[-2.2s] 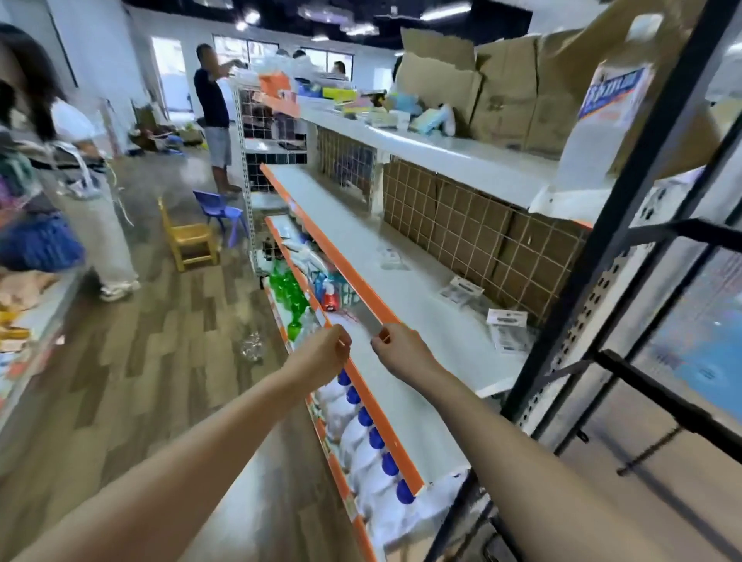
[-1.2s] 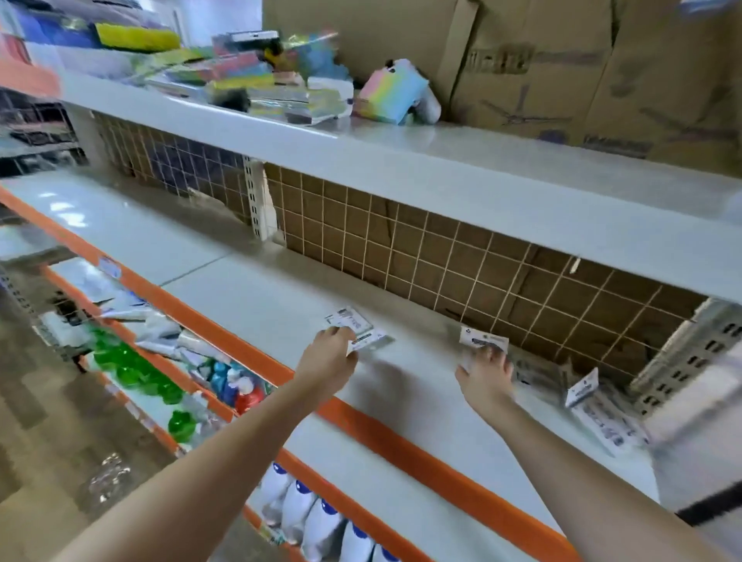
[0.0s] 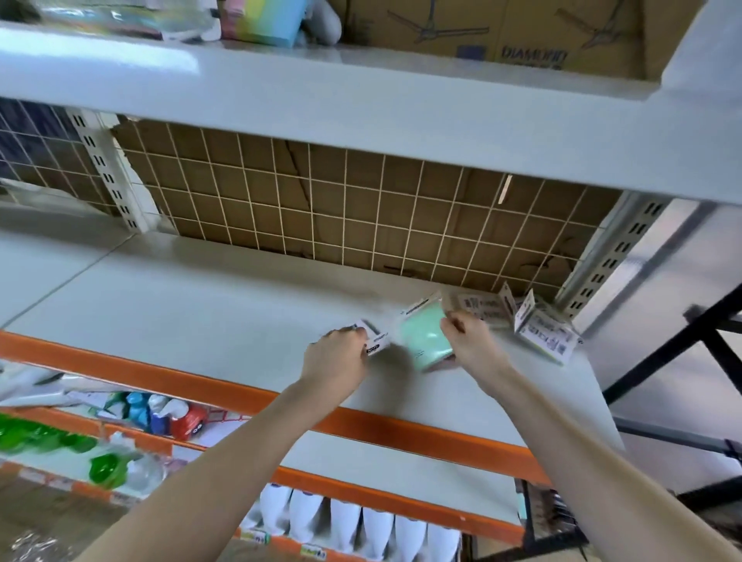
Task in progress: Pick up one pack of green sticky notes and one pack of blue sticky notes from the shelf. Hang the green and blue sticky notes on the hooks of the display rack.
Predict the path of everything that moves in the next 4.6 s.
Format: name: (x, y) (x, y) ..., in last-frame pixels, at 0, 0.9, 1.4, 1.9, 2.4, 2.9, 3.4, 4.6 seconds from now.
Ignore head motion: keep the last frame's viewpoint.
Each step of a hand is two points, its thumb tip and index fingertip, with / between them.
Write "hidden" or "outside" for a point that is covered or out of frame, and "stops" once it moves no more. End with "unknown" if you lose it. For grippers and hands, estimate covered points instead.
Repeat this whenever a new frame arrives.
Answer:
green sticky note pack: (369, 338) (423, 337) (620, 397) outside outside hidden outside outside
green sticky note pack: (424, 333) (477, 370) (730, 436) outside hidden hidden hidden outside
left hand: (357, 342)/(361, 338) (407, 306)/(415, 323) (644, 350)/(671, 364) outside unknown
right hand: (444, 322)/(436, 329) (483, 341)/(498, 356) outside unknown

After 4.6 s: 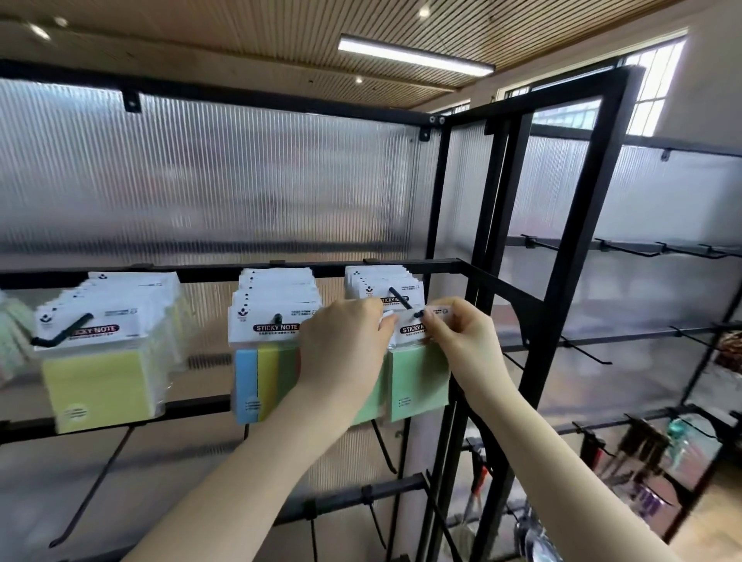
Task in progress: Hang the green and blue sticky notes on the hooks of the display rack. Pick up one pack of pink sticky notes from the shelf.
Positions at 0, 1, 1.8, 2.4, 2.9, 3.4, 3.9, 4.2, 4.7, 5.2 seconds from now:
green sticky note pack: (371, 392) (405, 387) (407, 346) (398, 338) (389, 328) (389, 328) hidden hidden hidden hidden
green sticky note pack: (419, 366) (397, 300) hidden hidden hidden hidden hidden hidden hidden hidden
left hand: (394, 311)/(361, 334) (423, 321)/(421, 321) (400, 304)/(396, 298) (382, 303)/(364, 281) (356, 452)/(363, 431) outside unknown
right hand: (420, 310)/(421, 319) (473, 278)/(450, 285) (417, 309)/(422, 301) (403, 305)/(421, 293) (408, 425)/(402, 421) outside unknown

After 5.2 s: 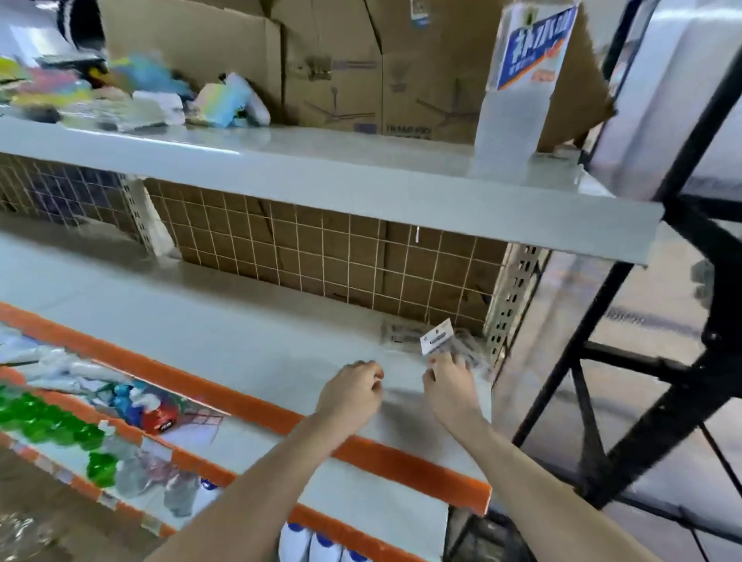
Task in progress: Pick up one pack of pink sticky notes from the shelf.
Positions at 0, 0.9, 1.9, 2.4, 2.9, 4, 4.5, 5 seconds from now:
green sticky note pack: (402, 335) (407, 338) (378, 338) (388, 352) (572, 454) outside outside outside
blue sticky note pack: (450, 345) (458, 351) (430, 394) (478, 387) (722, 548) outside outside outside
left hand: (375, 379)/(381, 372) (410, 359)/(408, 336) (377, 339)/(374, 337) (383, 324)/(393, 322) (559, 394)/(573, 406) outside outside outside
right hand: (432, 369)/(432, 354) (430, 366)/(462, 353) (434, 363)/(442, 382) (493, 373)/(485, 360) outside outside outside outside

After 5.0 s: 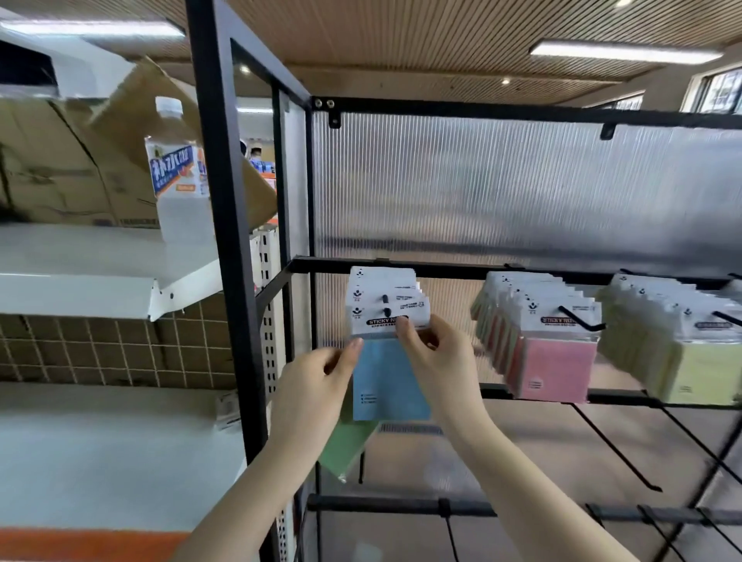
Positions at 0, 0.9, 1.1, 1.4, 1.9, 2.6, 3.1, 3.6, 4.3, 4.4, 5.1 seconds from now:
green sticky note pack: (345, 435) (481, 480) (592, 474) outside outside outside outside outside outside outside hidden
blue sticky note pack: (391, 363) (384, 349) stops
left hand: (364, 342)/(348, 389) (482, 414)/(497, 427) (589, 407)/(608, 418) outside outside outside outside outside outside outside outside
right hand: (401, 316)/(405, 347) (481, 368)/(482, 407) (622, 401)/(584, 425) outside outside outside outside outside outside outside outside

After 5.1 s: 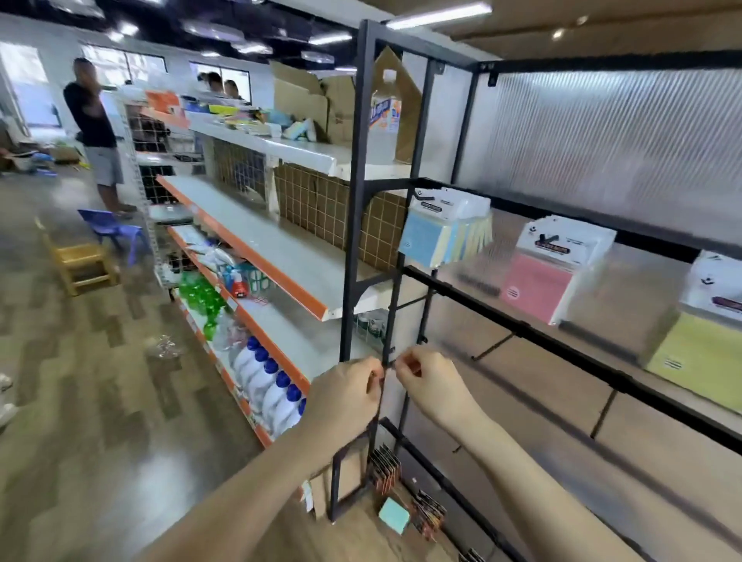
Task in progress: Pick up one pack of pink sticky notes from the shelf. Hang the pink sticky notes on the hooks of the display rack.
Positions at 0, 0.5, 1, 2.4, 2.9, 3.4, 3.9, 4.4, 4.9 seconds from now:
pink sticky note pack: hidden hidden (358, 261) (344, 285) (317, 261) (329, 274) (434, 332) (503, 322) (524, 322)
left hand: (374, 372)/(381, 372) (300, 303)/(308, 301) (284, 277)/(290, 277) (332, 283)/(345, 275) (311, 253)/(307, 253) (318, 255)/(324, 264) (397, 291)/(407, 290) (470, 251)/(459, 267) (507, 245)/(512, 255)
right hand: (397, 361)/(397, 370) (320, 295)/(320, 299) (304, 277)/(307, 274) (341, 278)/(346, 277) (325, 249)/(326, 242) (339, 259)/(338, 247) (433, 297)/(436, 282) (494, 269)/(503, 259) (520, 253)/(511, 244)

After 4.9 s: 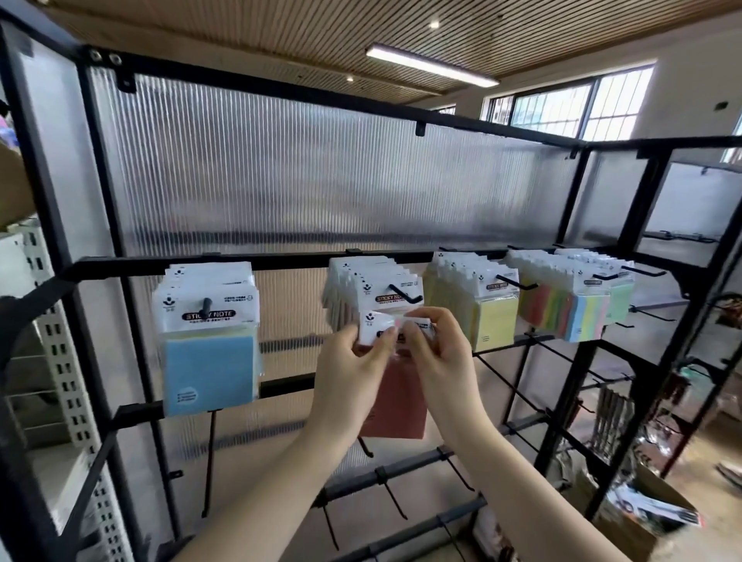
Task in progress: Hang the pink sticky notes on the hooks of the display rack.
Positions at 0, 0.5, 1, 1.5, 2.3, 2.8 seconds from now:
pink sticky note pack: (393, 378) (407, 362) (412, 347) (407, 347) (399, 340) (395, 339)
left hand: (396, 323)/(397, 329) (413, 309)/(417, 301) (426, 292)/(426, 300) (411, 291)/(414, 307) (397, 298)/(385, 294) (388, 290)/(380, 289)
right hand: (406, 323)/(404, 320) (420, 305)/(424, 308) (429, 294)/(430, 299) (422, 292)/(420, 297) (410, 292)/(408, 299) (399, 288)/(408, 297)

